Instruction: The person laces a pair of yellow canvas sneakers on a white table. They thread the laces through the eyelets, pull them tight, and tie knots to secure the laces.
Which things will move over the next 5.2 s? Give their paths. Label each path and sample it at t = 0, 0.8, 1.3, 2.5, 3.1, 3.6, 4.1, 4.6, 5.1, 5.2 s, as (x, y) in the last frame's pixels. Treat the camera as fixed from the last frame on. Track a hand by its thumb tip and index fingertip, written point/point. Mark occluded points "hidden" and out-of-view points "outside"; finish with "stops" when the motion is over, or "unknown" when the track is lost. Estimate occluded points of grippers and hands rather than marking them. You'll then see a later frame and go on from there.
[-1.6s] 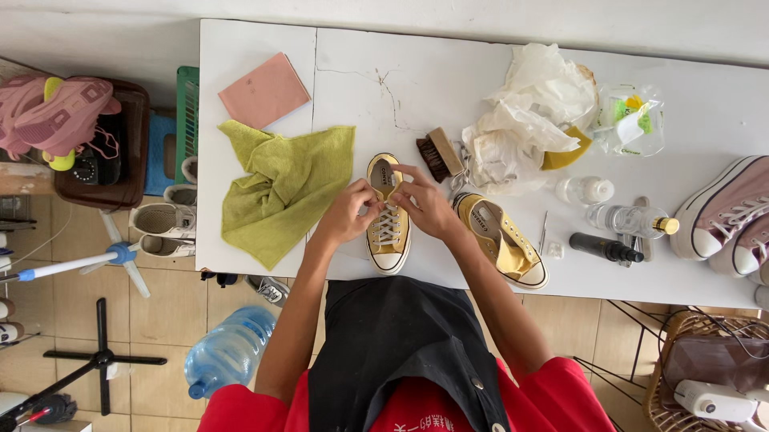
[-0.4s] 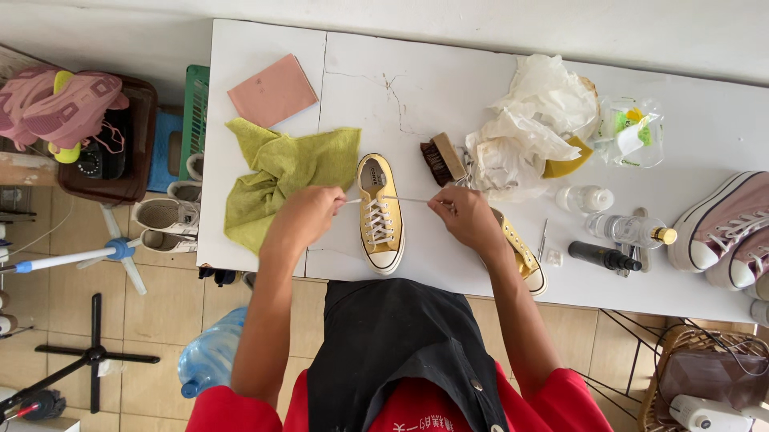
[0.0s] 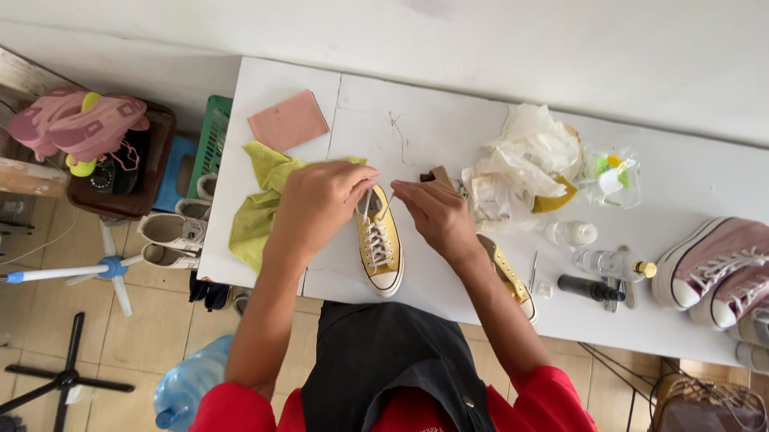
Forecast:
left hand: (365, 180)/(369, 180) (370, 184)/(370, 176) (377, 194)/(374, 189) (341, 219)/(340, 224) (360, 222)/(361, 222) (371, 225)/(372, 229) (292, 227)/(291, 227) (351, 223)/(352, 218) (342, 224)/(342, 223) (336, 228)/(336, 227)
right hand: (401, 191)/(392, 188) (377, 176)/(374, 171) (377, 205)/(369, 207) (413, 200)/(408, 212) (361, 227)/(362, 226) (370, 223)/(372, 229) (449, 208)/(451, 205) (377, 230)/(386, 221) (393, 221)/(395, 225) (398, 215)/(399, 223)

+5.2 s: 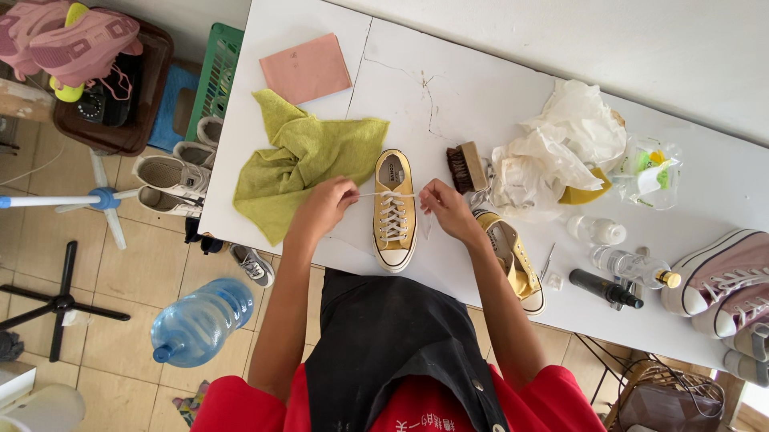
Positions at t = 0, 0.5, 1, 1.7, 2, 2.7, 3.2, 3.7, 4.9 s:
yellow canvas sneaker: (394, 211) (394, 211) (394, 211) (394, 211) (394, 211) (394, 211) (394, 211) (405, 176) (398, 180)
yellow canvas sneaker: (511, 260) (511, 260) (511, 260) (511, 260) (511, 260) (511, 260) (511, 260) (524, 271) (510, 268)
white shoelace: (393, 205) (395, 205) (394, 204) (398, 204) (398, 205) (397, 203) (400, 206) (408, 176) (394, 177)
left hand: (355, 200)/(356, 198) (395, 195)/(396, 184) (399, 200)/(398, 174) (399, 194)/(397, 186) (398, 190)/(401, 182) (387, 164)/(389, 160) (396, 203)/(381, 179) (441, 225)/(438, 203) (527, 286)/(533, 279)
right hand: (423, 192)/(423, 200) (395, 188)/(393, 178) (392, 188)/(384, 180) (402, 192)/(398, 182) (398, 192)/(402, 178) (398, 209)/(399, 215) (423, 216)/(433, 206) (489, 238)/(492, 232) (535, 277)/(531, 265)

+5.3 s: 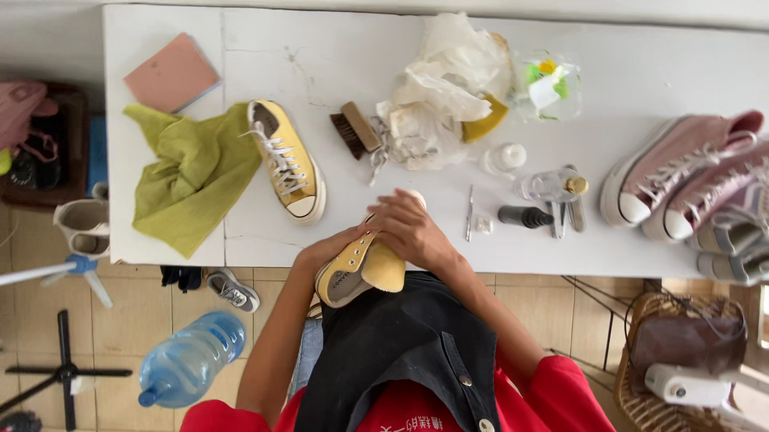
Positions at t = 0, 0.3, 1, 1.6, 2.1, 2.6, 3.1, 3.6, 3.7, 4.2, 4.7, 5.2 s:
yellow canvas sneaker: (370, 252) (336, 233) (339, 239) (352, 253) (350, 225) (350, 229) (345, 204) stops
white shoelace: (379, 152) (379, 152) (379, 152) (379, 152) (379, 152) (376, 152) (371, 224) (347, 221) (347, 226) (355, 239) (350, 219) (342, 224)
crumpled white tissue: (418, 138) (418, 138) (418, 138) (418, 138) (418, 138) (418, 138) (405, 146) (412, 226) (415, 223) (434, 179) stops
left hand: (371, 227)/(387, 232) (338, 214)/(350, 216) (335, 210)/(359, 220) (294, 214)/(353, 225) (362, 231)/(322, 205) (320, 225)/(317, 195) (372, 244)/(377, 223) (324, 238)/(324, 246) (331, 240)/(331, 246) (342, 244)/(341, 260) (261, 227)/(267, 241) (367, 271)/(357, 215)
right hand: (371, 233)/(367, 224) (357, 245)/(348, 238) (347, 251)/(336, 250) (352, 244)/(356, 238) (347, 253)/(342, 248) (351, 180)/(374, 179) (375, 236)/(373, 227) (374, 239)/(381, 216) (373, 242)/(383, 234) (376, 227)/(373, 236) (451, 171)/(439, 184) (350, 235)/(354, 245)

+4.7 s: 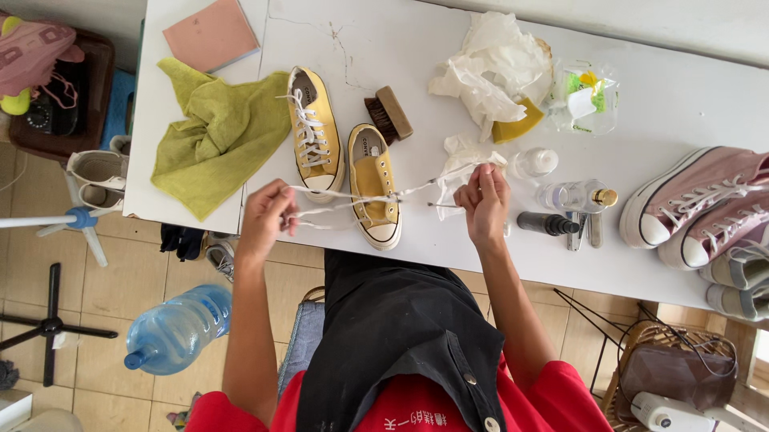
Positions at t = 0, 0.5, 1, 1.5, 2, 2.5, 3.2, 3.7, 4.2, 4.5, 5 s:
white shoelace: (379, 199) (372, 202) (369, 199) (358, 202) (360, 212) (374, 214) (390, 210) (389, 217) (355, 238) (355, 237) (360, 204)
left hand: (292, 192)/(295, 208) (393, 251)/(391, 194) (317, 195)/(318, 199) (347, 200)/(353, 206) (384, 231)/(388, 200) (374, 236)/(364, 211) (394, 210)/(383, 211) (391, 215)/(389, 208) (393, 214)/(391, 210) (387, 203)/(390, 203) (305, 137)/(304, 132)
right hand: (488, 166)/(475, 178) (380, 214)/(382, 224) (460, 175)/(453, 196) (417, 192)/(419, 210) (380, 217)/(381, 222) (400, 205)/(399, 212) (393, 209)/(389, 207) (395, 211)/(394, 207) (396, 215)/(394, 211) (388, 224)/(396, 202) (387, 225)/(398, 203)

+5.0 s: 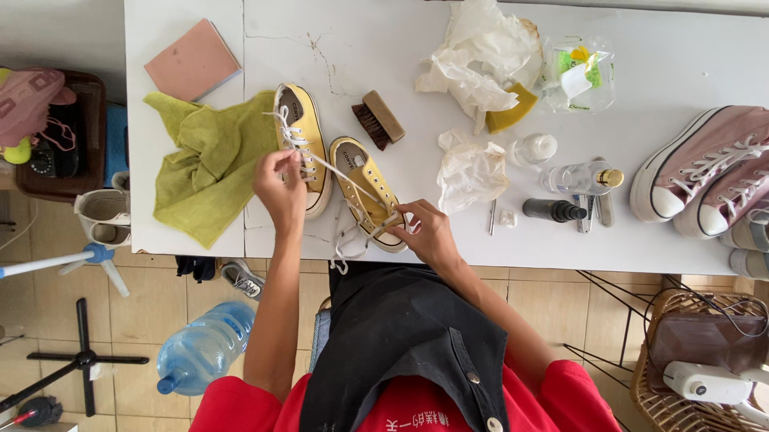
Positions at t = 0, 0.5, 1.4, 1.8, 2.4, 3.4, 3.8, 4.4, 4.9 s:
white shoelace: (359, 214) (363, 211) (378, 219) (377, 218) (389, 223) (390, 210) (378, 219) (388, 211) (378, 220)
left hand: (295, 154)/(293, 149) (384, 228)/(379, 224) (380, 231)/(380, 244) (392, 231)/(388, 244) (392, 227)/(388, 240) (361, 229)/(365, 242) (377, 231)/(383, 239) (362, 224)/(368, 231) (376, 224)/(377, 225)
right hand: (389, 230)/(397, 207) (394, 223)/(390, 210) (396, 215)/(404, 217) (383, 219)/(394, 228) (380, 226)/(379, 223) (427, 187)/(435, 189) (370, 221)/(377, 234) (424, 185)/(432, 188) (375, 209)/(388, 225)

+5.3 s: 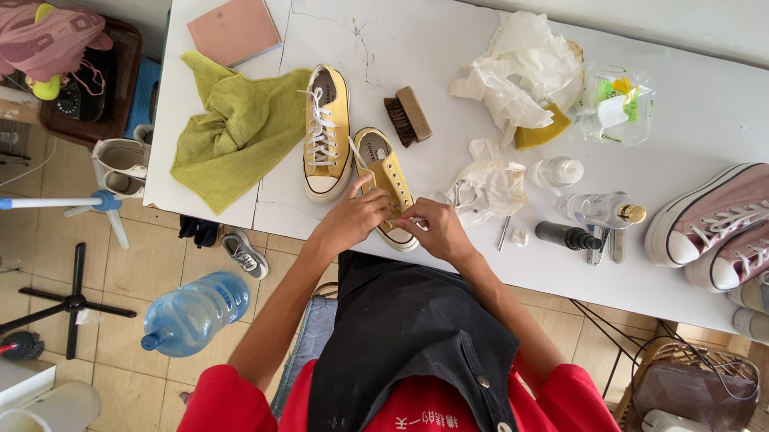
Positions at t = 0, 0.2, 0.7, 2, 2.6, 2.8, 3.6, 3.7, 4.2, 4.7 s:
yellow canvas sneaker: (327, 132) (327, 132) (328, 135) (327, 133) (317, 122) (310, 126) (291, 127) stops
yellow canvas sneaker: (386, 188) (387, 188) (392, 185) (391, 180) (380, 168) (375, 167) (359, 166) stops
white shoelace: (402, 220) (407, 218) (433, 206) (436, 200) (365, 182) (347, 168) (320, 162) (320, 158) (326, 156) (338, 153)
left hand: (384, 221)/(385, 219) (382, 217)/(382, 213) (388, 216)/(396, 210) (396, 213)/(396, 203) (331, 162)/(333, 161) (299, 136)/(304, 134) (306, 158)/(310, 156) (309, 157)/(313, 154) (329, 154)/(332, 151) (339, 160)/(339, 148)
right hand: (398, 221)/(400, 221) (396, 229)/(399, 228) (400, 227)/(410, 236) (401, 220)/(410, 224) (390, 217)/(396, 208) (388, 214)/(391, 206) (335, 146)/(339, 152) (333, 151)/(335, 146) (325, 155)/(326, 151) (335, 160)/(337, 156)

